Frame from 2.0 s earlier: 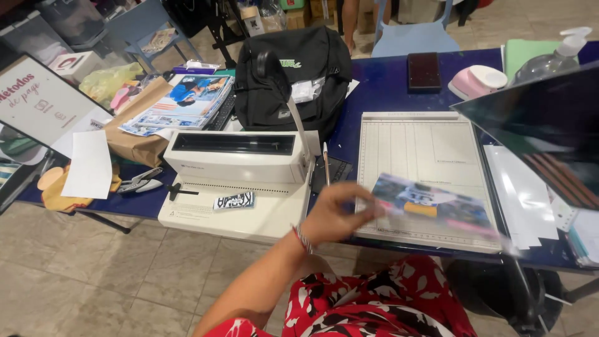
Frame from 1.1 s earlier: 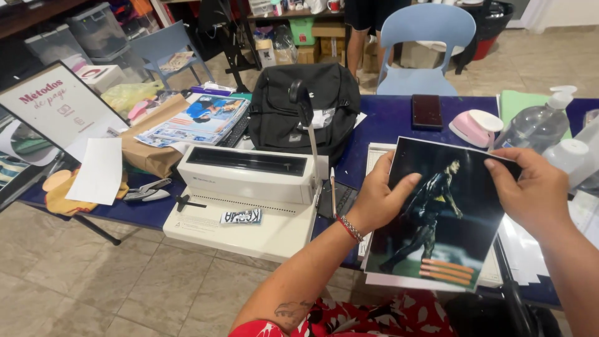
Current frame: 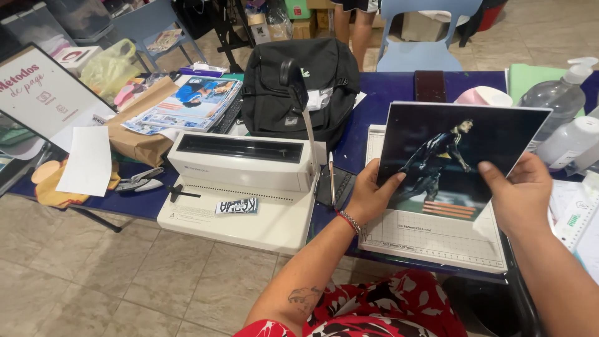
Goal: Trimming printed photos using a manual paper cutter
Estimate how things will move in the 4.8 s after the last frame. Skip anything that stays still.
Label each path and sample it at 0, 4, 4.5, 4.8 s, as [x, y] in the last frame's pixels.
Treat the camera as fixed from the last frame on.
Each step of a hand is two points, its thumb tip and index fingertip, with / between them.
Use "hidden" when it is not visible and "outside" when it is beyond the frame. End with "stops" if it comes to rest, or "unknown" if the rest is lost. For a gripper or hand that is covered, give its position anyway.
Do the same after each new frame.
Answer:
photo of footballer in number 10 jersey: hidden [233, 159] [73, 126] [24, 121]
dark photo of running footballer: [451, 161] [250, 187] [120, 163] [85, 130]
left hand: [402, 175]/[398, 167] [175, 218]/[196, 211] [46, 163]/[42, 181] [16, 158]/[9, 172]

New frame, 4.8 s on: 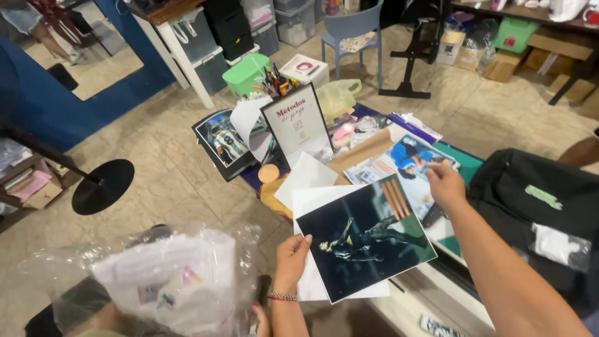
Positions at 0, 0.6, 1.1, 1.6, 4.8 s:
photo of footballer in number 10 jersey: [323, 206] [329, 231] [359, 214] [386, 192] outside
dark photo of running footballer: [365, 238] [355, 199] [366, 174] [379, 177] [469, 229]
photo of seated footballer in blue: [412, 168] [413, 173] [440, 150] [395, 162] hidden
left hand: [311, 236]/[305, 248] [318, 206]/[321, 209] [340, 185]/[342, 189] [384, 177]/[380, 178] outside
right hand: [427, 174]/[426, 168] [415, 201]/[411, 194] [452, 175]/[446, 164] [400, 193]/[400, 184] unknown

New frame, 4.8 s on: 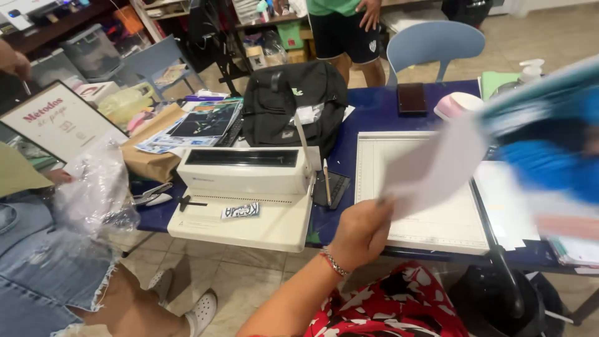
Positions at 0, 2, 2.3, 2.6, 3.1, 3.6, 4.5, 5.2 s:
photo of footballer in number 10 jersey: [435, 170] [407, 245] [408, 252] [416, 221] [401, 131] hidden hidden hidden
photo of seated footballer in blue: hidden hidden hidden hidden [446, 183] [424, 164] [436, 157] [432, 157]
left hand: [387, 218]/[393, 205] [379, 253]/[383, 245] [377, 253]/[382, 245] [371, 219]/[383, 209] [393, 176]/[401, 173] [392, 169]/[393, 166] [395, 173]/[390, 165] [376, 131]/[381, 124]

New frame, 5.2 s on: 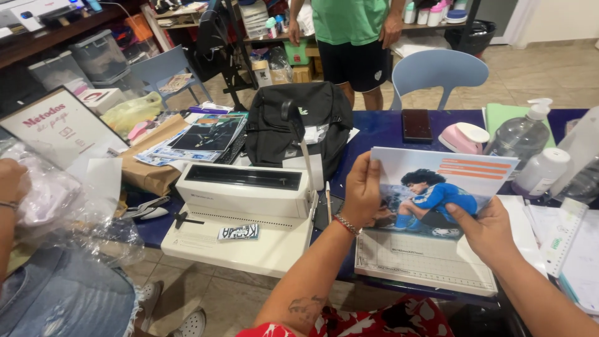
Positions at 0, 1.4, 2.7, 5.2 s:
photo of seated footballer in blue: [432, 194] [439, 193] [422, 203] [413, 210]
left hand: [375, 163]/[381, 155] [384, 196]/[385, 202] [388, 207]/[392, 207] [365, 211]/[362, 199]
right hand: [449, 206]/[455, 187] [478, 198]/[482, 183] [399, 165]/[393, 156] unknown

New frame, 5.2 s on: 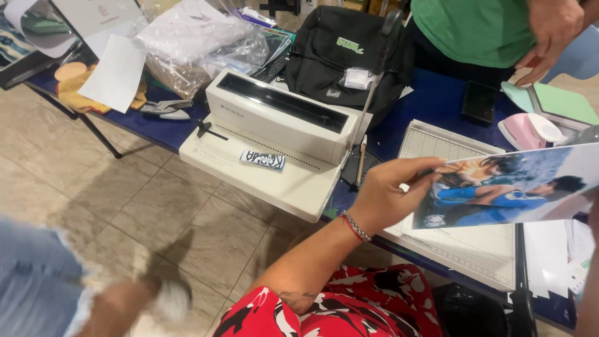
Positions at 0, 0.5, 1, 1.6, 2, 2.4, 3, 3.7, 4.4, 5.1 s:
photo of seated footballer in blue: [505, 189] [504, 198] [519, 198] [498, 196] [455, 207] [440, 203] [435, 201] [429, 199] [432, 198] [517, 260]
pile of white paper offcuts: [547, 255] [547, 255] [547, 255] [547, 255] [547, 255] [547, 255] [547, 255] [564, 229] outside [553, 210]
left hand: [438, 175]/[443, 161] [437, 179]/[438, 153] [450, 176]/[443, 172] [458, 176]/[454, 178] [431, 184]/[423, 189] [414, 184]/[405, 187] [411, 182]/[399, 184] [405, 182]/[396, 185] [408, 182]/[396, 184] [454, 237]/[454, 243]

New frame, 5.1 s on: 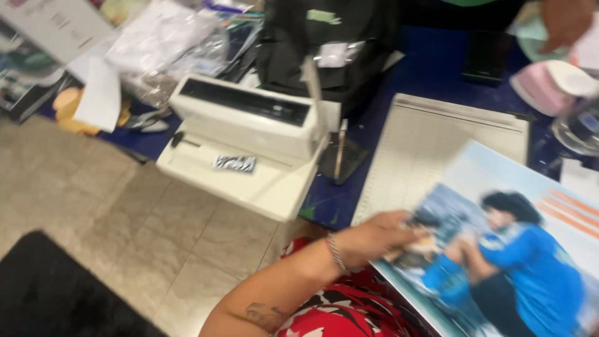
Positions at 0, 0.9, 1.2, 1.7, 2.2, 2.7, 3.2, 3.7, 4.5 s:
photo of seated footballer in blue: [501, 257] [431, 227] [441, 238] [442, 233] [439, 236] [435, 233] [435, 235] [428, 234] [429, 232]
orange pen with white cap: [341, 150] [340, 135] [367, 128] [466, 151] [465, 150] [465, 151] [464, 150] [467, 143] [455, 188]
left hand: [427, 232]/[431, 238] [396, 231]/[403, 226] [398, 225]/[405, 228] [394, 224]/[401, 227] [394, 223]/[400, 227] [392, 224]/[400, 228] [391, 223]/[398, 228] [394, 263]/[406, 269] [391, 257]/[401, 262]
right hand: [507, 257]/[504, 239] [326, 166]/[338, 150] [357, 147]/[361, 150] [407, 161]/[408, 157] [405, 166]/[410, 165] [403, 166]/[407, 165] [402, 165]/[407, 165] [407, 164]/[411, 160] [393, 206]/[397, 206]

